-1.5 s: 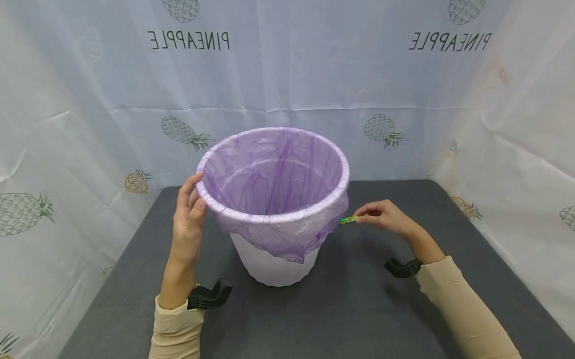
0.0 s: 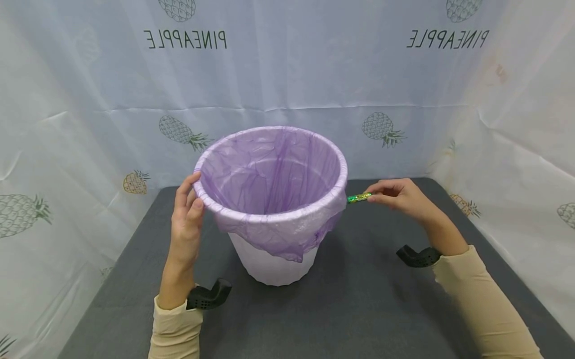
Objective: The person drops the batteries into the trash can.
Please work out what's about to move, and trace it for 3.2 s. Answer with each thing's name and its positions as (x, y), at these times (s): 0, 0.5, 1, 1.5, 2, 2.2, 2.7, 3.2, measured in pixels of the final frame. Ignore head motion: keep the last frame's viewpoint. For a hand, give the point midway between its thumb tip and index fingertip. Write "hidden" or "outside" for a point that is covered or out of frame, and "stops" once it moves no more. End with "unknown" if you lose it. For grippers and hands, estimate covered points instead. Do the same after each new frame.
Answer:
green and yellow battery: (358, 197) (363, 186) (366, 178) (369, 171) (359, 167) (353, 165) (338, 166) hidden
right hand: (371, 200) (375, 188) (379, 179) (382, 171) (373, 167) (366, 166) (352, 166) unknown

